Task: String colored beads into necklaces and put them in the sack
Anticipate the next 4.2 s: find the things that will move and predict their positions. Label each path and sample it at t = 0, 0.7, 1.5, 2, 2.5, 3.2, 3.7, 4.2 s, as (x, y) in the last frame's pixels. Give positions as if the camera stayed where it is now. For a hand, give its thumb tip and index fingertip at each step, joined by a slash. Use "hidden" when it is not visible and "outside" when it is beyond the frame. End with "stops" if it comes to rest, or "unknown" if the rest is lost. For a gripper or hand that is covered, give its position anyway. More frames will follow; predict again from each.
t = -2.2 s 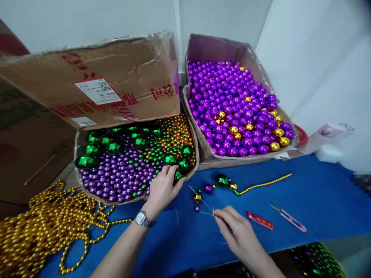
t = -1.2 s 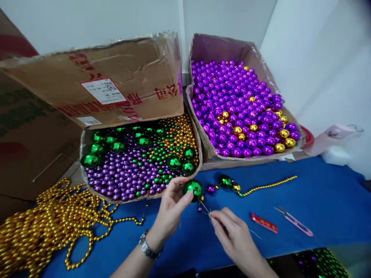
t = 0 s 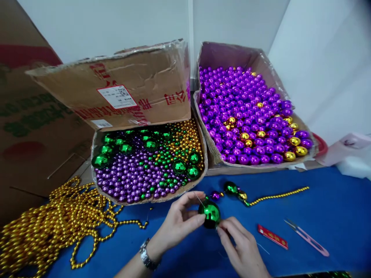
long threading needle: (201, 202) (199, 197) (197, 197) (196, 198) (200, 199) (207, 201) (258, 190) hidden
large green bead: (210, 215) (209, 213) (206, 210) (206, 212) (205, 225) (218, 217) (214, 212) (197, 202)
small gold bead: hidden hidden (190, 182) (189, 185) (200, 214) (202, 212) stops
left hand: (203, 213)/(203, 194) (185, 148)/(184, 146) (189, 181)/(189, 178) (189, 185)/(187, 180) (199, 208)/(200, 210) (224, 220)/(226, 203) (215, 224)/(224, 217) (191, 208)/(198, 200)
right hand: (222, 230)/(217, 233) (222, 227)/(217, 231) (220, 227)/(215, 229) (219, 228)/(214, 232) (217, 235)/(212, 231) (228, 216)/(218, 210) (285, 206)/(271, 207) (297, 208)/(289, 205)

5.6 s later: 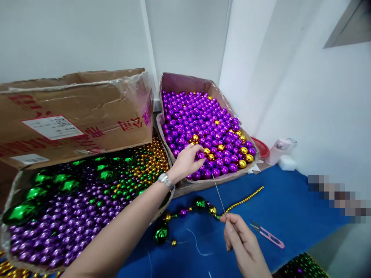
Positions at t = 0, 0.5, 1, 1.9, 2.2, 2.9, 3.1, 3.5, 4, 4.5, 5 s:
long threading needle: (219, 195) (199, 206) (193, 214) (192, 226) (187, 231) (179, 225) (178, 226) (176, 222) (179, 220) (189, 205) (195, 200)
large purple bead: (201, 156) (173, 189) (168, 197) (173, 217) (173, 224) (190, 234) (189, 235) (186, 231) (188, 229) (201, 220) (208, 217)
small green bead: hidden hidden hidden hidden hidden hidden hidden (155, 205) (161, 208) (195, 211) (201, 208)
left hand: (203, 160)/(205, 153) (170, 186)/(177, 177) (164, 193)/(172, 186) (177, 218)/(178, 206) (179, 229)/(179, 215) (124, 199)/(129, 200) (130, 196)/(133, 193) (152, 206)/(156, 202) (160, 208)/(163, 205) (200, 159)/(201, 155) (209, 152)/(208, 146)
right hand: (228, 221)/(222, 219) (217, 233)/(211, 226) (214, 240)/(207, 235) (210, 244)/(203, 238) (205, 247)/(197, 244) (202, 250)/(197, 244) (200, 250)/(195, 246) (199, 248)/(193, 244) (201, 244)/(195, 242) (210, 234)/(205, 231) (218, 231)/(211, 229)

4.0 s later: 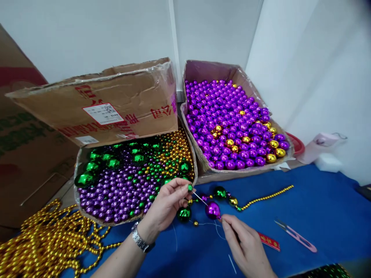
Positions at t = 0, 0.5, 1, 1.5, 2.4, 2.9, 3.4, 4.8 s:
long threading needle: (203, 202) (213, 190) (219, 186) (211, 189) (207, 205) (203, 204) (201, 205) (202, 199)
large purple bead: (213, 211) (231, 204) (242, 201) (227, 202) (218, 218) (212, 218) (210, 219) (216, 230)
small green bead: (190, 188) (219, 196) (225, 194) (216, 194) (211, 209) (207, 208) (205, 209) (215, 219)
large gold bead: hidden hidden (232, 138) (195, 174) (196, 195) (191, 197) (190, 198) (207, 207)
left hand: (189, 188)/(190, 186) (225, 147)/(226, 144) (235, 141)/(234, 135) (193, 173)/(196, 167) (199, 200)/(198, 185) (195, 200)/(193, 189) (192, 200)/(191, 188) (143, 187)/(148, 184)
right hand: (226, 226)/(219, 222) (236, 218)/(228, 216) (244, 217)/(236, 214) (236, 219)/(229, 214) (231, 225)/(224, 216) (227, 228)/(220, 226) (226, 229)/(219, 226) (227, 233)/(220, 221)

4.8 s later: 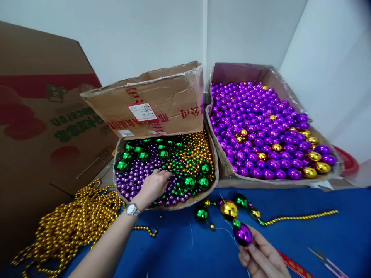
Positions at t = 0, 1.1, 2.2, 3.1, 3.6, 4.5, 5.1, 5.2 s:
long threading needle: (223, 201) (207, 197) hidden (224, 211) (220, 208) (219, 216) (223, 216) (225, 218)
large purple bead: (243, 234) (238, 228) (227, 228) stops
small green bead: (237, 224) (225, 217) hidden (230, 232) (230, 232) hidden hidden hidden
large gold bead: (229, 210) (215, 206) (237, 240) stops
large green bead: (190, 182) (190, 182) (190, 182) (195, 177) (199, 183) (202, 187) (211, 197) (213, 200)
left hand: (167, 179)/(171, 177) (198, 189)/(201, 184) (223, 217)/(224, 218) (198, 179)/(197, 167) (193, 178)/(197, 173) (198, 180)/(202, 178) (210, 196)/(207, 185) (213, 202)/(210, 187)
right hand: (250, 242)/(242, 228) (245, 232)/(235, 221) (245, 238)/(236, 224) (239, 233)/(231, 232) (239, 235)/(231, 233) (239, 242)/(231, 236) (238, 237)/(230, 231) (239, 237)/(230, 231)

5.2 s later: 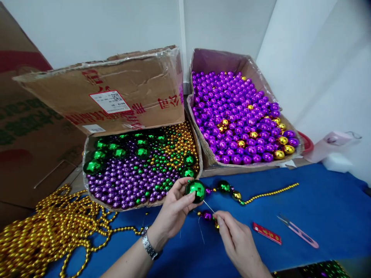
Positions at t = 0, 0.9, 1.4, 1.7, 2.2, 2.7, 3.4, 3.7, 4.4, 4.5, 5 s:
long threading needle: (208, 206) (200, 191) (201, 189) (202, 188) (202, 189) (202, 190) (201, 191) (206, 192) (233, 196) (237, 196) (261, 200)
large green bead: (195, 192) (211, 205) (211, 203) (212, 202) (211, 203) (211, 204) (210, 205) (215, 204) (235, 232) (233, 230) (238, 234)
small gold bead: hidden hidden hidden hidden hidden hidden (192, 179) (201, 184) hidden hidden hidden
left hand: (196, 193)/(193, 180) (180, 168)/(182, 165) (176, 159)/(179, 155) (180, 157)/(181, 160) (179, 156)/(180, 155) (183, 164)/(185, 163) (190, 176)/(196, 176) (202, 184)/(202, 179) (241, 211)/(244, 215) (242, 207)/(245, 211) (251, 249)/(250, 238)
right hand: (221, 221)/(213, 217) (223, 221)/(218, 222) (223, 218)/(218, 219) (224, 218)/(219, 220) (223, 218)/(219, 221) (224, 220)/(219, 221) (223, 219)/(217, 220) (229, 219)/(223, 216) (243, 226)/(234, 213) (239, 227)/(230, 221) (253, 224)/(244, 219)

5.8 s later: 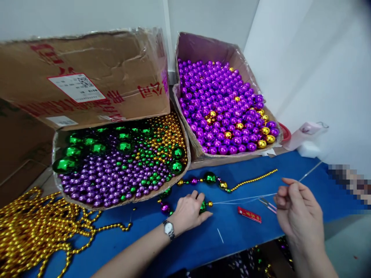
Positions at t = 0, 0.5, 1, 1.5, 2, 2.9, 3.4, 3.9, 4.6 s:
long threading needle: (309, 172) (307, 163) (258, 167) (256, 172) (215, 177) (211, 184) (206, 186) (203, 187) (205, 195)
large green bead: (201, 207) (207, 216) (204, 229) stops
large purple bead: hidden hidden hidden hidden (197, 159) (179, 161) (181, 169) (183, 176) (189, 182)
left hand: (211, 214)/(203, 200) (211, 211)/(207, 189) (214, 144)/(215, 139) (213, 139)/(218, 137) (195, 158)/(200, 151) (178, 160)/(180, 152) (180, 167)/(184, 158) (183, 173)/(188, 164) (192, 184)/(192, 173)
right hand: (292, 184)/(285, 181) (287, 186)/(280, 182) (253, 193)/(244, 189) (253, 197)/(244, 193) (231, 206)/(223, 196) (228, 211)/(220, 201) (224, 213)/(216, 203) (223, 213)/(215, 204) (224, 212)/(216, 200)

